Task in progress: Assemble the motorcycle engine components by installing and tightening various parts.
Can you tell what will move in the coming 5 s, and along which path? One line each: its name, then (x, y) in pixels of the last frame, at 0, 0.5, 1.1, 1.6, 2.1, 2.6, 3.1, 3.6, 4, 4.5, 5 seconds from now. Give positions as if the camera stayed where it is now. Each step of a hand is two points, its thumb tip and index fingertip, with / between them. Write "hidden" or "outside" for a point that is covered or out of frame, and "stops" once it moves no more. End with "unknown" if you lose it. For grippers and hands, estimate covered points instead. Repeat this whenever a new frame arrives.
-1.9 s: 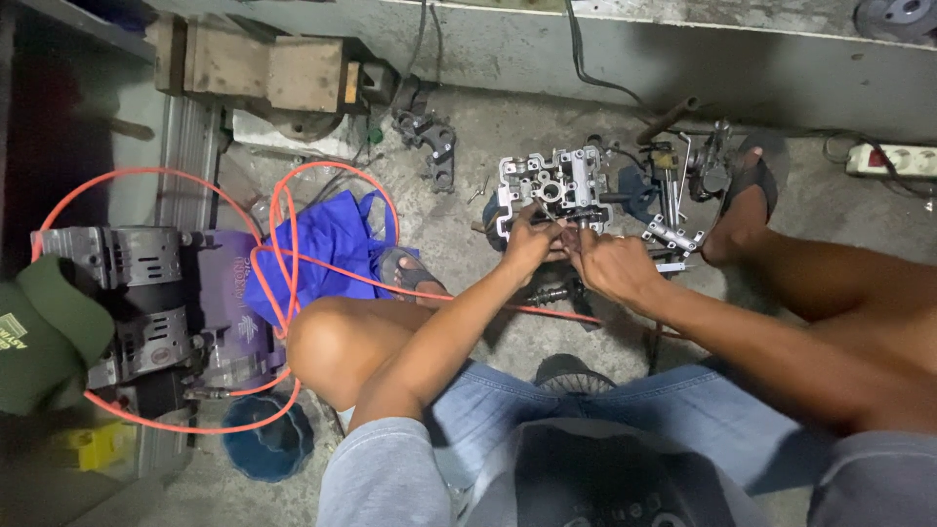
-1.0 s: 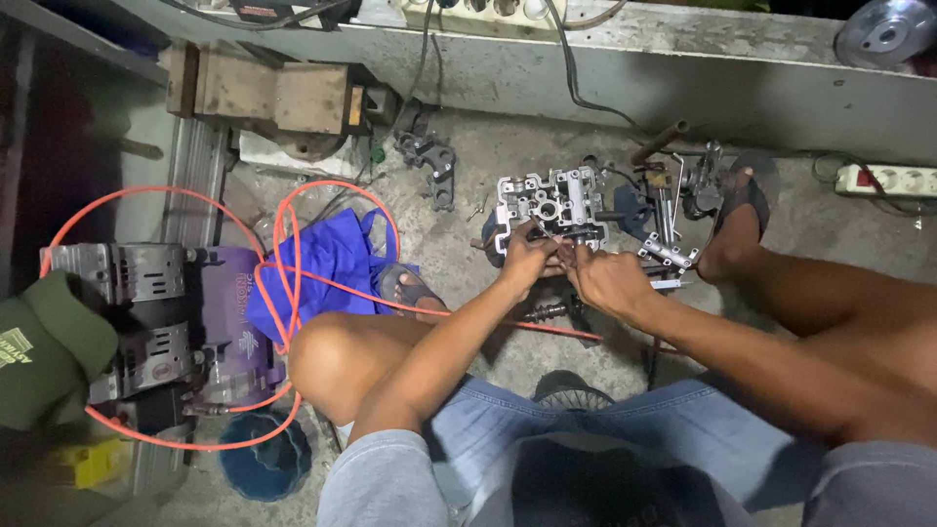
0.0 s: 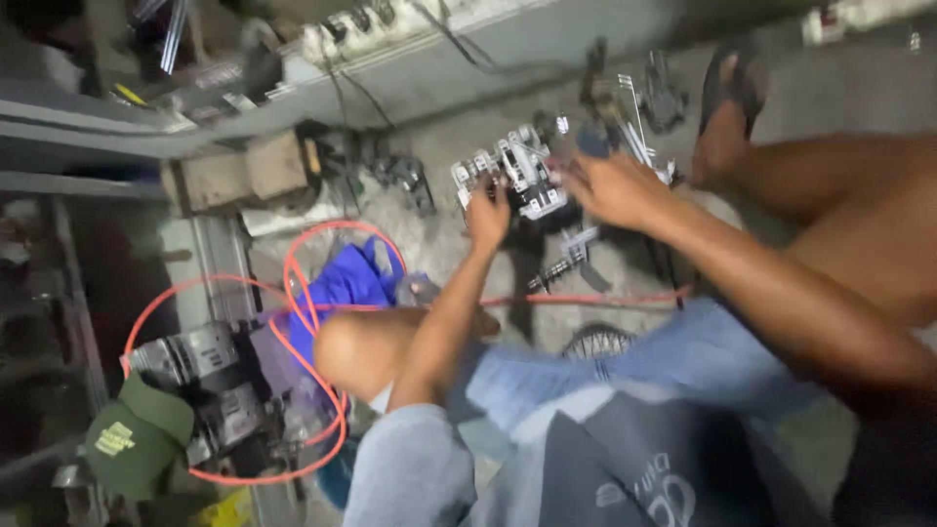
red-handled screwdriver: (561, 167) (579, 208) (555, 217) (553, 215) (549, 219) (553, 216) (550, 216) (552, 210) stops
left hand: (499, 180)/(492, 174) (523, 178)/(515, 159) (525, 188)/(516, 170) (527, 186)/(518, 169) (525, 188)/(516, 172) (534, 190)/(513, 173) stops
right hand: (558, 183)/(573, 178) (574, 226)/(588, 224) (547, 237)/(563, 237) (546, 236)/(564, 236) (543, 239)/(563, 236) (546, 235)/(564, 234) (547, 236)/(564, 234) (548, 234)/(565, 230) stops

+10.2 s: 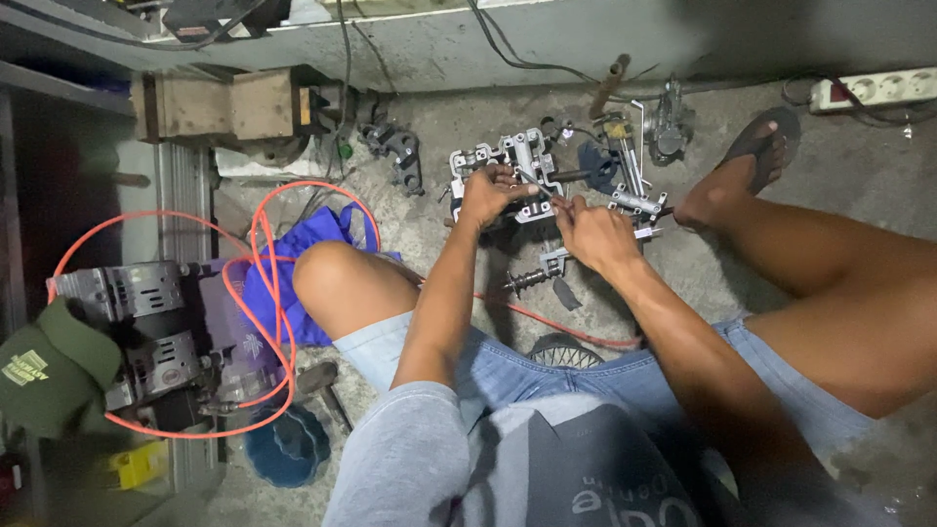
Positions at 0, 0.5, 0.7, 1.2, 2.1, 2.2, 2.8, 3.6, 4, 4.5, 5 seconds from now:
left hand: (535, 190)/(511, 175) (530, 162)/(507, 153) (535, 165)/(513, 159) (540, 165)/(518, 158) stops
right hand: (553, 222)/(572, 220) (559, 209)/(570, 203) (555, 209)/(572, 207) (561, 206)/(575, 204) stops

